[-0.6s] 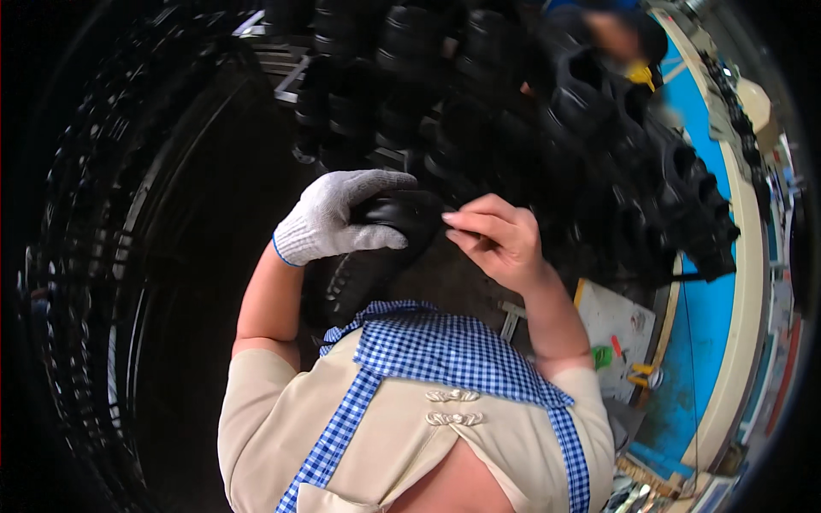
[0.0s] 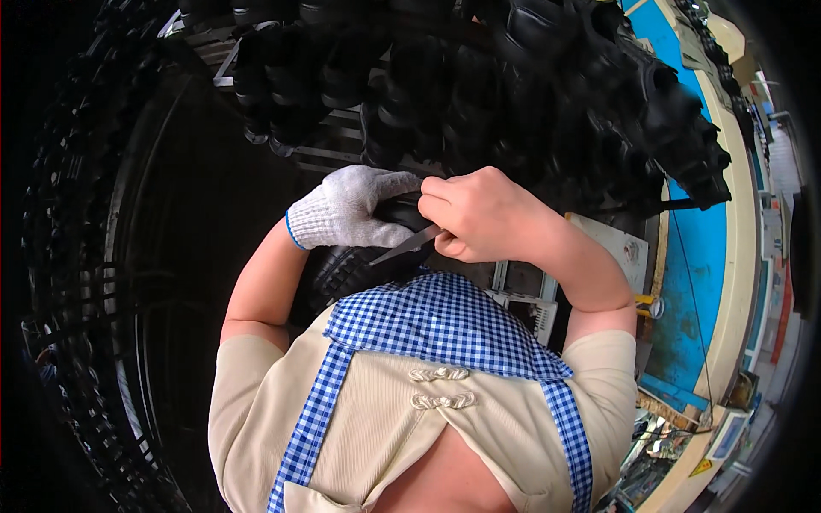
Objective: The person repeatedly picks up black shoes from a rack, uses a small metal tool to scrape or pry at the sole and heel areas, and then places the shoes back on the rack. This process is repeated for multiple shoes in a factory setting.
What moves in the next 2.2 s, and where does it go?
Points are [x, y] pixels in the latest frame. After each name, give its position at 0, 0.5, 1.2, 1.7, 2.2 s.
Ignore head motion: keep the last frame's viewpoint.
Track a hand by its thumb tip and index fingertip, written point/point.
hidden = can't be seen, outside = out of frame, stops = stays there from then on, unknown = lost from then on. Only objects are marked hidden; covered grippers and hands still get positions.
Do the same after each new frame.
black lace-up shoe: [366, 256] [378, 255] [377, 253] [336, 211] [326, 185]
small metal trimming tool: [413, 241] [452, 230] [403, 205] [380, 194] [366, 147]
left hand: [409, 241]/[418, 182] [417, 251]/[432, 197] [410, 250]/[424, 199] [342, 170]/[337, 138] [307, 242]/[308, 212]
right hand: [443, 226]/[440, 213] [449, 231]/[458, 222] [454, 239]/[461, 232] [358, 212]/[365, 193] [353, 165]/[363, 174]

